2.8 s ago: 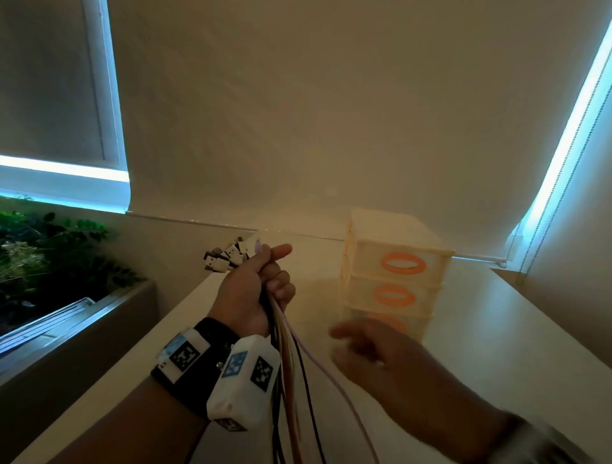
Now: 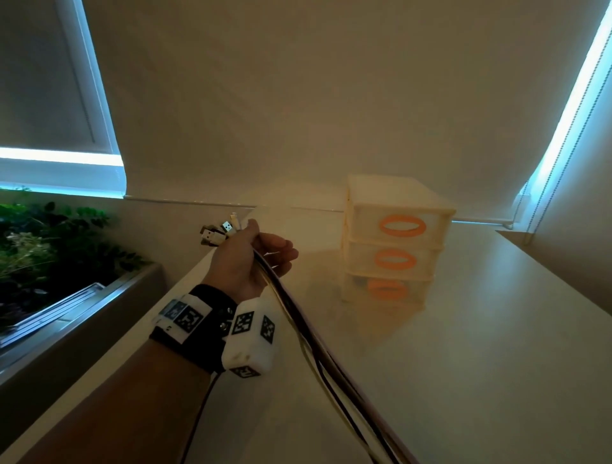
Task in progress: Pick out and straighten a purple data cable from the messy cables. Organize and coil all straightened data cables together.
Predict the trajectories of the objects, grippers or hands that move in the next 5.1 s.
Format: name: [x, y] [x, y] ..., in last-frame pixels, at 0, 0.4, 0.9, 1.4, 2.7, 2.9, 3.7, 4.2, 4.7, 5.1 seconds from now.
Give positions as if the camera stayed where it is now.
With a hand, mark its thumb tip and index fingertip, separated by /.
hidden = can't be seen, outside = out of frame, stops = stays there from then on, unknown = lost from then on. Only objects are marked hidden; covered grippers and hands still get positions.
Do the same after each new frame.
bundle of multicolored data cables: hidden hidden hidden [308, 266] [369, 286] [365, 283] [314, 279] [316, 281] [316, 291] [323, 297]

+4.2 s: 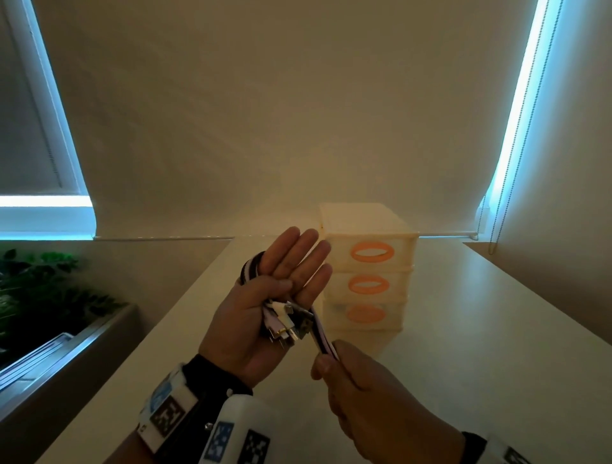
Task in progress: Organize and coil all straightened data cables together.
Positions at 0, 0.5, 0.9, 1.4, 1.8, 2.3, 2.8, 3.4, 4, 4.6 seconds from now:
bundle of multicolored data cables: [292, 319] [294, 326] [302, 331] [321, 388] [319, 340] [331, 345] [324, 335] [302, 339] [303, 327] [287, 313]
left hand: [294, 284]/[306, 236] [290, 272]/[294, 249] [306, 298]/[300, 249] [347, 320]/[366, 306] [353, 306]/[346, 345] [349, 309]/[340, 347] [341, 298]/[353, 317] [317, 303]/[345, 289] [313, 286]/[331, 252] [293, 270]/[311, 269]

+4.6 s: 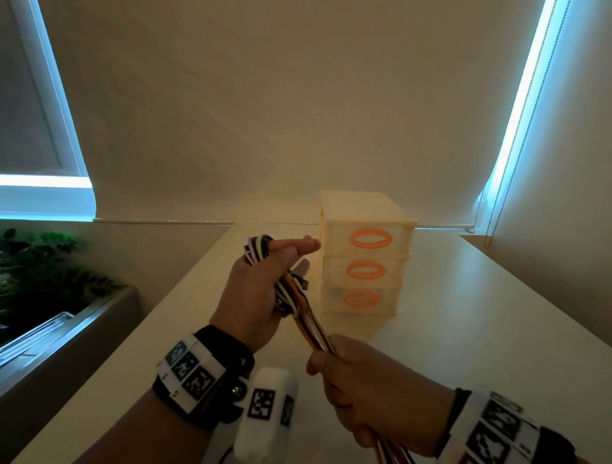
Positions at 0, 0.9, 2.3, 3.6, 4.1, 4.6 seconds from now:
bundle of multicolored data cables: [288, 292] [331, 334] [313, 325] [273, 276] [273, 275] [307, 272]
left hand: [295, 252]/[312, 252] [320, 264]/[344, 337] [319, 278]/[341, 242] [271, 234]/[277, 200] [288, 234]/[301, 223] [338, 266]/[338, 277]
right hand: [313, 349]/[312, 364] [328, 285]/[342, 264] unknown

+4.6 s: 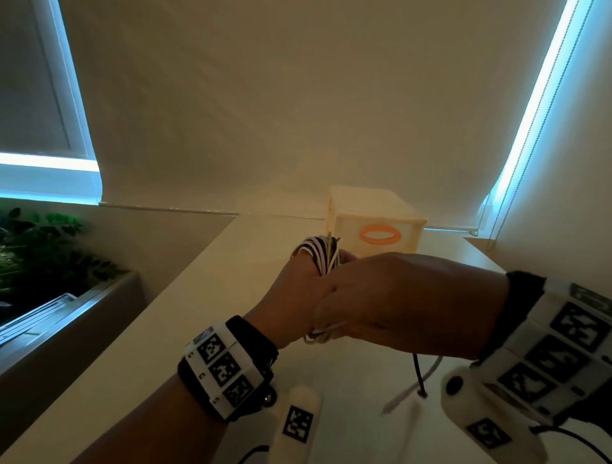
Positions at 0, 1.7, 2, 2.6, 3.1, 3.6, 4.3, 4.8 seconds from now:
bundle of multicolored data cables: [318, 263] [348, 334] [354, 314] [356, 318] [346, 308] [328, 294] [324, 276] [330, 285]
left hand: [349, 258]/[347, 270] [348, 264]/[379, 294] [367, 291]/[365, 297] [358, 246]/[372, 275] [333, 228]/[352, 274] [317, 220]/[325, 263] [290, 219]/[312, 254] [299, 230]/[323, 264]
right hand: [329, 330]/[313, 327] [327, 261]/[316, 262] [329, 246]/[322, 254] [324, 254]/[322, 261] [329, 257]/[324, 244] [368, 249]/[366, 264] [359, 225]/[314, 263] [367, 259]/[327, 274]

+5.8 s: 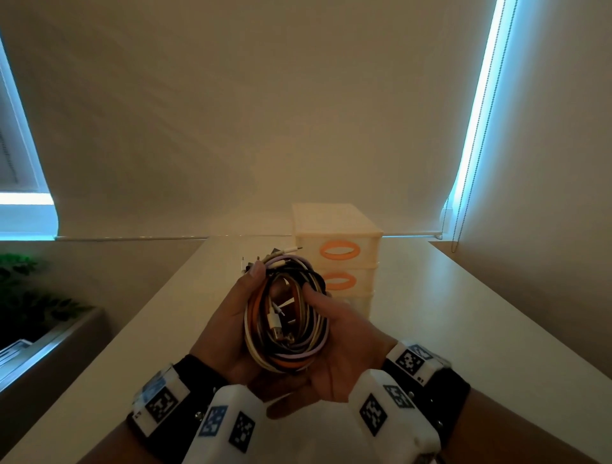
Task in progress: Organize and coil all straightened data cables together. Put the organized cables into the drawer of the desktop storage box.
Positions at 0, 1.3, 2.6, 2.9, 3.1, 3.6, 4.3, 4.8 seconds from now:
bundle of multicolored data cables: [286, 313] [271, 314] [311, 343] [326, 324] [324, 327] [319, 327] [312, 341] [311, 331]
translucent plastic drawer with orange handle: [356, 306] [356, 306] [356, 306] [356, 306] [356, 306] [337, 297] [342, 292] [349, 278]
left hand: [270, 261]/[304, 262] [268, 275]/[299, 269] [302, 297]/[328, 301] [325, 283]/[349, 299] [322, 273]/[349, 285] [308, 304]/[343, 292] [308, 292]/[334, 320] [317, 279]/[334, 316]
right hand: [294, 289]/[247, 340] [246, 313]/[275, 252] [305, 274]/[293, 271] [333, 266]/[318, 274] [352, 292]/[336, 298] [347, 307]/[341, 313] [349, 323]/[351, 335] [357, 367]/[366, 360]

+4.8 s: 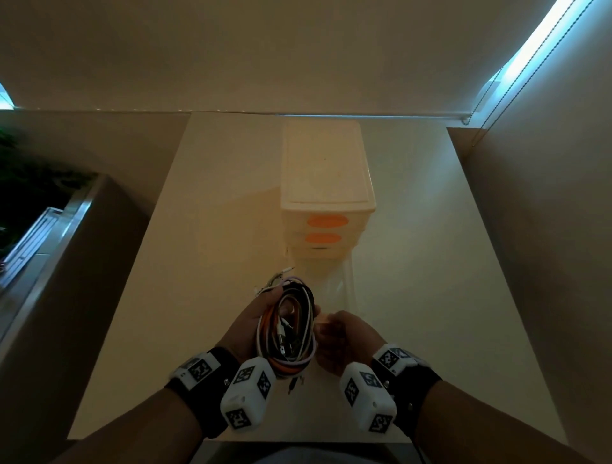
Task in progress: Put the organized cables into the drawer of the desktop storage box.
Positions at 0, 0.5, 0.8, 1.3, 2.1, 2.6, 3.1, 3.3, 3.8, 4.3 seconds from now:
bundle of multicolored data cables: [287, 327] [293, 321] [309, 312] [324, 286] [325, 276] [332, 278] [327, 276] [324, 277] [316, 284] [323, 285]
translucent plastic drawer with orange handle: [323, 292] [325, 313] stops
left hand: [294, 291]/[311, 294] [299, 289]/[322, 296] [311, 271]/[329, 281] [319, 255]/[345, 272] [308, 242]/[326, 258] [322, 254]/[337, 265] [301, 247]/[328, 273] [297, 243]/[328, 275] [291, 267]/[293, 285] [312, 295]/[293, 269]
right hand: [325, 326]/[331, 331] [336, 324]/[350, 362] [339, 289]/[342, 278] [332, 276]/[327, 259] [313, 297]/[324, 267] [321, 302]/[343, 269] [320, 287]/[331, 271] [319, 287]/[332, 276] [313, 297]/[327, 284] [339, 304]/[336, 281]

